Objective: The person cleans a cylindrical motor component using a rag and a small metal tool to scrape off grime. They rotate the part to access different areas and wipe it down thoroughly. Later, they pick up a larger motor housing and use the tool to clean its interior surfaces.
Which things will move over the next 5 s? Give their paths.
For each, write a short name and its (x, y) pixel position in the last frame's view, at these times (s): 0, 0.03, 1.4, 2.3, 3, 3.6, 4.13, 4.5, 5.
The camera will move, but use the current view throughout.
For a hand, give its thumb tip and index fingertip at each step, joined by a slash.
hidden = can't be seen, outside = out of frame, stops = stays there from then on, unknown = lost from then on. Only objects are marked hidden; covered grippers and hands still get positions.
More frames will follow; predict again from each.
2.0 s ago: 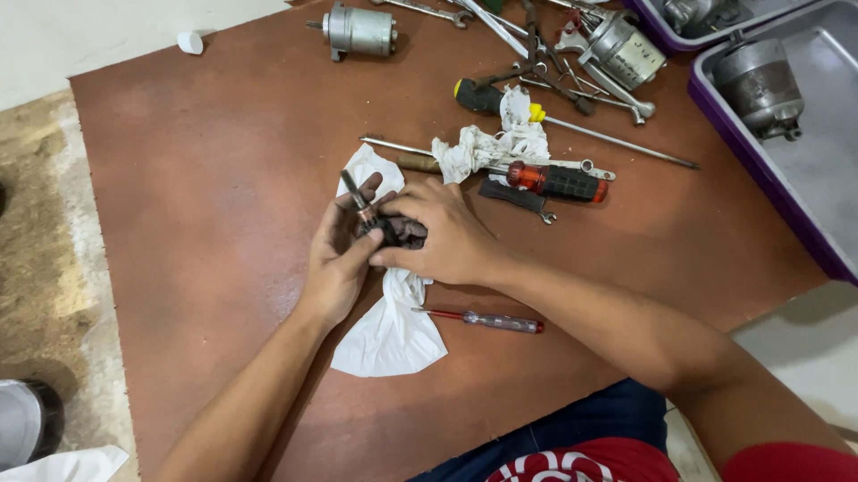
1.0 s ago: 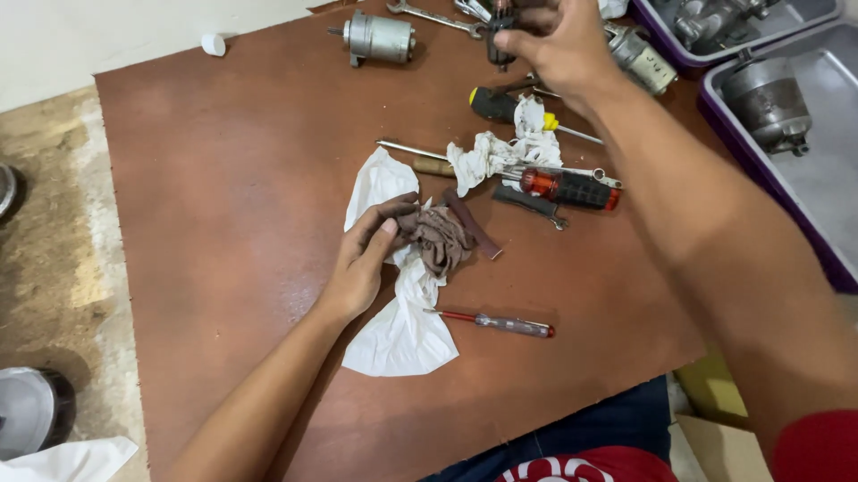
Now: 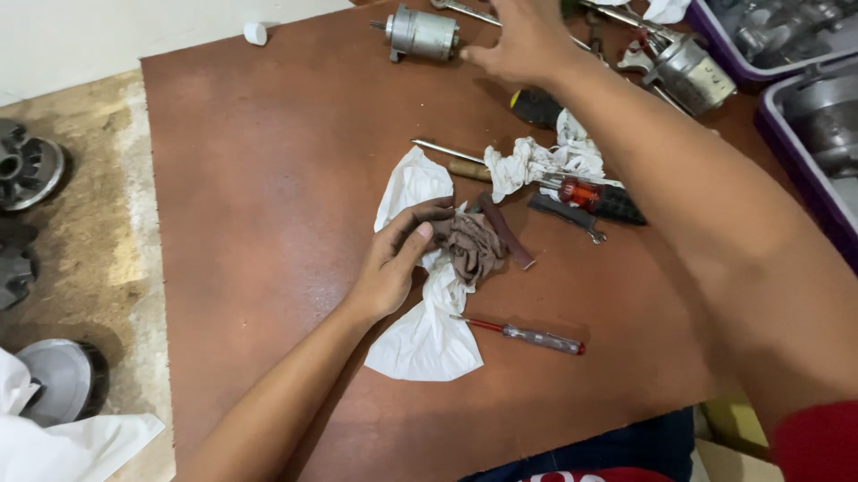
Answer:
silver cylindrical motor housing: (424, 35) (424, 35) (452, 233) (440, 225) (427, 216) stops
dirty brown rag: (473, 245) (473, 245) hidden (527, 269) (558, 266) (565, 266) stops
left hand: (427, 230)/(447, 209) (428, 230)/(448, 209) (469, 259)/(458, 195) (455, 233)/(440, 200) (422, 220)/(422, 197) (417, 221)/(420, 197) (418, 222)/(422, 197) stops
right hand: (473, 52)/(482, 2) (464, 53)/(470, 1) (459, 248)/(449, 202) (548, 259)/(528, 249) (560, 236)/(538, 225) (606, 175)/(593, 163) (622, 208)/(619, 203) (689, 159)/(682, 145) (615, 205)/(615, 198)

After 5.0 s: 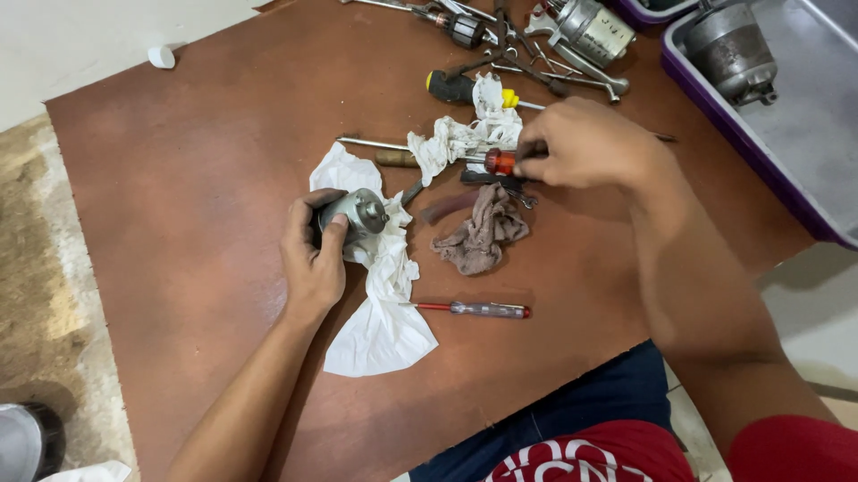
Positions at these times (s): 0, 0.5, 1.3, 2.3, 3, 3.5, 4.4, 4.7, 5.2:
silver cylindrical motor housing: (353, 216) (353, 216) (351, 216) (375, 230) (379, 232) (384, 229) (370, 224) stops
small metal wrench: (523, 198) (509, 187) (485, 167) (402, 179) (392, 194) (401, 201) (379, 186) (398, 204) (411, 239)
left hand: (343, 221)/(340, 197) (343, 221)/(340, 197) (344, 220)/(340, 195) (383, 239)/(373, 207) (389, 237)/(378, 209) (407, 251)/(383, 194) (393, 248)/(347, 215) (398, 248)/(350, 224) (398, 238)/(346, 225)
right hand: (528, 171)/(530, 164) (520, 201)/(529, 189) (503, 167)/(503, 155) (393, 170)/(406, 163) (385, 199)/(384, 192) (394, 209)/(388, 192) (362, 182)/(384, 177) (384, 199)/(387, 192) (417, 249)/(419, 253)

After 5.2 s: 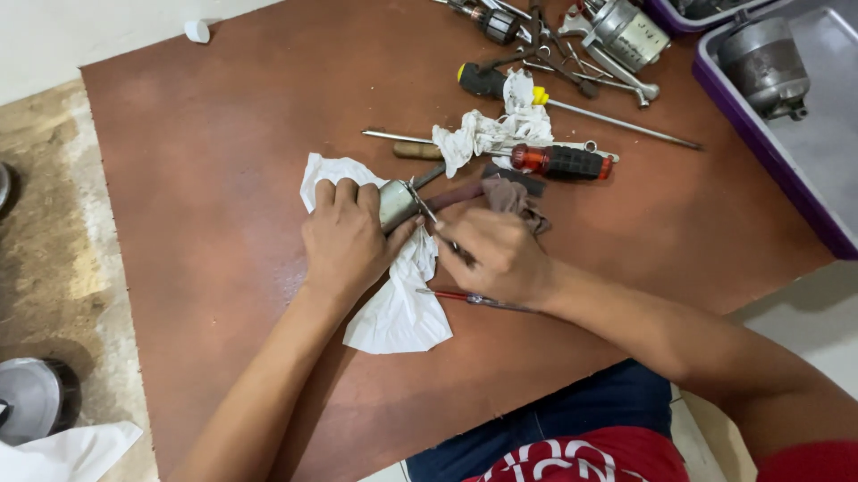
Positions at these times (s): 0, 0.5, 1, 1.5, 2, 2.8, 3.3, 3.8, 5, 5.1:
silver cylindrical motor housing: (390, 208) (391, 207) (376, 219) (376, 217) (379, 221) (382, 221) (386, 220) (388, 222) (342, 193) (342, 193)
small metal wrench: (434, 221) (442, 212) (432, 213) (414, 225) (432, 176) (427, 194) (446, 228) (447, 236) (400, 204) (408, 211)
left hand: (418, 222)/(368, 205) (416, 222)/(369, 199) (405, 240)/(370, 199) (400, 236)/(368, 198) (403, 242)/(370, 197) (404, 243)/(372, 200) (405, 242)/(372, 199) (407, 243)/(371, 204) (362, 197)/(342, 191) (362, 197)/(341, 189)
right hand: (439, 231)/(441, 235) (449, 221)/(446, 217) (452, 219)/(446, 219) (437, 256)/(425, 254) (436, 164)/(431, 160) (434, 185)/(425, 176) (444, 229)/(436, 217) (438, 233)/(432, 224) (420, 236)/(408, 225) (420, 232)/(408, 206)

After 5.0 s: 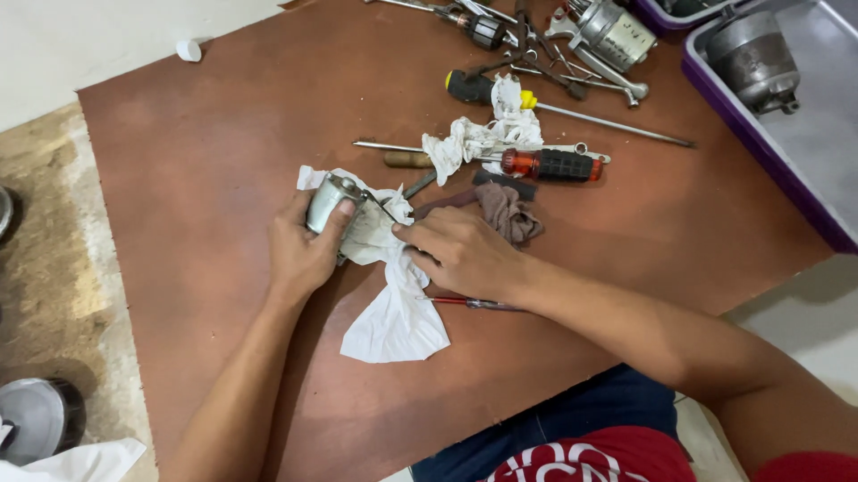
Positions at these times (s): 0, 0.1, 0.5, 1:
small metal wrench: (387, 213) (397, 220) (385, 207) (407, 212)
right hand: (409, 244)/(397, 233) (410, 239)/(396, 214) (408, 224)/(408, 228) (420, 218)/(419, 215)

